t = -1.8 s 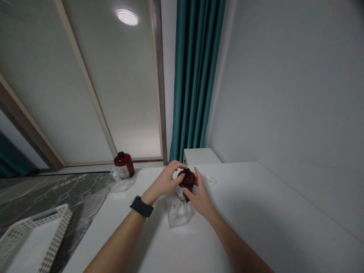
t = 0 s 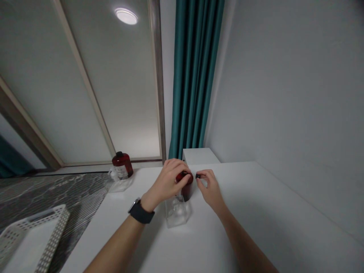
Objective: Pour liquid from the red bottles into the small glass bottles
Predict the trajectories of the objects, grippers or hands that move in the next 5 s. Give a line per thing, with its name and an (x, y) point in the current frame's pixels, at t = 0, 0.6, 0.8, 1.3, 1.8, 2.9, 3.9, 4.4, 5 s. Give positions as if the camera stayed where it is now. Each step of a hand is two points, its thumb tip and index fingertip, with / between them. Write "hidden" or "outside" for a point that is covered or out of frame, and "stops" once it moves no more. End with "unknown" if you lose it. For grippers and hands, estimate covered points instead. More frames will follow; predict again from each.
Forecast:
red bottle: (185, 186) (184, 184) (184, 184) (184, 185) hidden (185, 188) (184, 191) (183, 191) (182, 197)
small square glass bottle: (177, 211) (177, 211) (174, 210) (170, 206) (165, 199) (164, 199) (164, 199) (164, 200) (163, 203)
small black bottle cap: (198, 176) (197, 184) stops
left hand: (188, 174)/(190, 175) (165, 193)/(167, 190) (170, 215)/(168, 191) (168, 216)/(168, 193) (162, 206)/(161, 188) (163, 207)/(159, 188) (163, 208)/(160, 188) (165, 209)/(161, 188) (166, 211)/(160, 190)
right hand: (198, 178)/(196, 174) (198, 186)/(194, 182) (198, 185)/(194, 177) (183, 187)/(191, 170) unknown

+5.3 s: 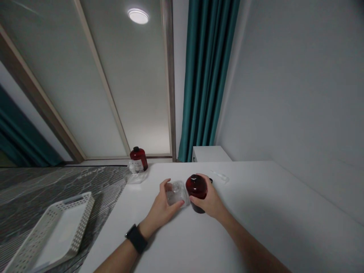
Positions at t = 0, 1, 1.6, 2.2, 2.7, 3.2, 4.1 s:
red bottle: (197, 192) (193, 190) (195, 191) (195, 193) (195, 195) (203, 199) (204, 201)
small square glass bottle: (177, 193) (175, 194) (176, 195) (175, 196) (175, 198) (183, 201) (185, 204)
left hand: (179, 201)/(171, 180) (179, 202)/(172, 178) (180, 204)/(174, 178) (180, 204)/(175, 181) (180, 208)/(176, 186) (186, 214)/(183, 186) (188, 216)/(187, 191)
right hand: (191, 197)/(195, 176) (190, 200)/(193, 176) (192, 201)/(193, 177) (193, 203)/(189, 181) (194, 204)/(188, 182) (204, 209)/(193, 188) (206, 210)/(193, 191)

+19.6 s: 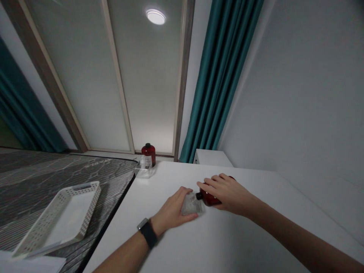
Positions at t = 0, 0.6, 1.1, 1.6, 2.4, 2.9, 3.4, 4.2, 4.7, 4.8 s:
red bottle: (216, 192) (216, 191) (216, 191) (216, 191) (215, 190) (215, 193) (213, 196) (209, 184) (211, 187) (211, 187)
right hand: (213, 203)/(198, 185) (212, 203)/(198, 185) (212, 203)/(198, 185) (213, 203)/(198, 186) (213, 200)/(198, 186) (213, 205)/(198, 185) (211, 206)/(198, 184) (204, 185)/(210, 168) (208, 185)/(216, 170) (208, 186)/(218, 170)

